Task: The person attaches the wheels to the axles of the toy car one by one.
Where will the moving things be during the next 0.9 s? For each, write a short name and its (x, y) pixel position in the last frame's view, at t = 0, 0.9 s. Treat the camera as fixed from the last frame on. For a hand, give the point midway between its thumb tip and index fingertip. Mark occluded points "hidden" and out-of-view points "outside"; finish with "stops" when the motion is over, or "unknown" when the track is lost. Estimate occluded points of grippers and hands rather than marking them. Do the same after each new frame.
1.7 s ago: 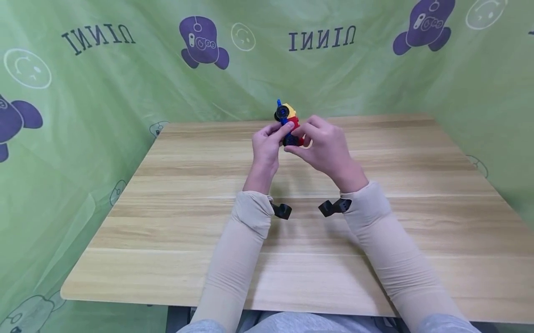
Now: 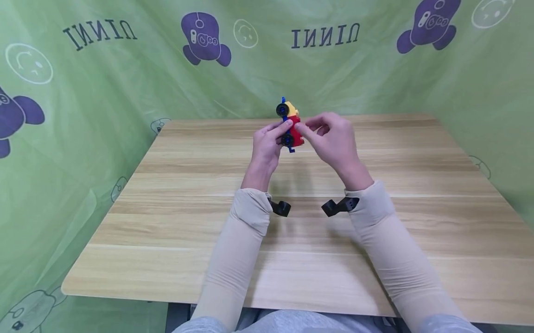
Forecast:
red, yellow and blue toy car: (290, 125) (307, 146)
left hand: (292, 119) (290, 134)
right hand: (300, 126) (311, 148)

